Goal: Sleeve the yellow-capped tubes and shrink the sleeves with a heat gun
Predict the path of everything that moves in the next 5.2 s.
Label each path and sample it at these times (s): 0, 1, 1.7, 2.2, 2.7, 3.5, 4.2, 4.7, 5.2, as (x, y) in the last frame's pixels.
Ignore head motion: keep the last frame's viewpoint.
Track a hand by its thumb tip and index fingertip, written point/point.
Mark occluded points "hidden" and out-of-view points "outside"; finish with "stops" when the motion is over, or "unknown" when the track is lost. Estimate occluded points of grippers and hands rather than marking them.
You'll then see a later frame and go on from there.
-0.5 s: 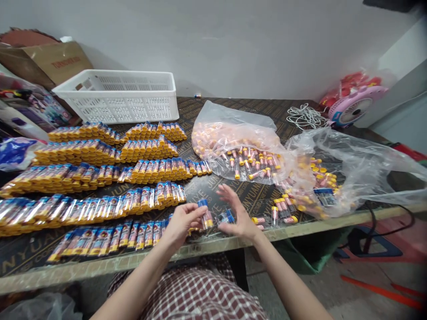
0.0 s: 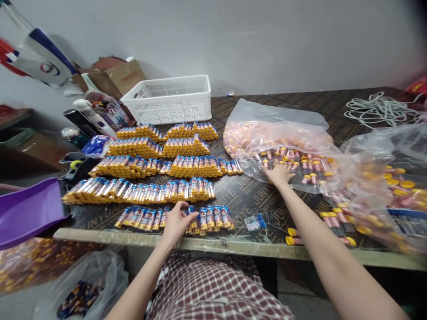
yellow-capped pink tube: hidden hidden (274, 220) (305, 218) (302, 221) (295, 209) (267, 212) (271, 227) (271, 229)
blue-topped clear sleeve: hidden (259, 224) (262, 220) (263, 221) (263, 222) (262, 201) (257, 201) (269, 222) (269, 224)
handful of yellow-capped tubes: (277, 165) (291, 209) (294, 205) (294, 205) (294, 205) hidden hidden hidden hidden
left hand: (199, 213)/(190, 209) (254, 222)/(252, 222) (260, 218)/(261, 217) (260, 218)/(262, 213) (258, 213)/(258, 215) (265, 199)/(259, 200) (261, 197)/(255, 196) (276, 220)/(271, 222) (277, 224)/(271, 224)
right hand: (264, 165)/(277, 161) (281, 224)/(281, 209) (275, 223)/(271, 209) (303, 218)/(302, 212) (301, 221)/(302, 219) (303, 226)/(305, 216) (280, 228)/(273, 216) (274, 238)/(278, 205) (274, 241)/(280, 208)

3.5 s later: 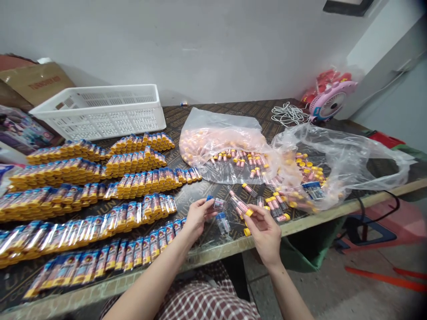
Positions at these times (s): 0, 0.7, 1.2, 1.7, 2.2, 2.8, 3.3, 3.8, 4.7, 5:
yellow-capped pink tube: (240, 204) (219, 213) (222, 227) (222, 229) (169, 234) hidden hidden hidden hidden hidden
blue-topped clear sleeve: (216, 203) (210, 205) (220, 223) (221, 224) (168, 230) hidden hidden hidden hidden hidden
yellow-capped pink tube: hidden (231, 194) (231, 194) (231, 194) (231, 194) (240, 192) (250, 206) (235, 213) (218, 216) (218, 215)
blue-topped clear sleeve: hidden hidden hidden hidden (221, 222) (221, 222) (220, 212) (210, 201) (204, 201) (208, 203)
left hand: (217, 201)/(214, 202) (211, 200)/(208, 200) (223, 220)/(223, 222) (225, 223)/(223, 223) (176, 228)/(167, 225) (209, 218)/(208, 217) (220, 214)/(218, 212) (209, 195)/(207, 201) (206, 194)/(204, 200) (212, 199)/(210, 201)
right hand: (247, 217)/(248, 207) (231, 225)/(224, 216) (227, 236)/(225, 204) (227, 240)/(226, 207) (227, 198)/(230, 184) (236, 193)/(236, 186) (254, 212)/(253, 205) (241, 225)/(240, 216) (229, 232)/(224, 222) (229, 231)/(223, 220)

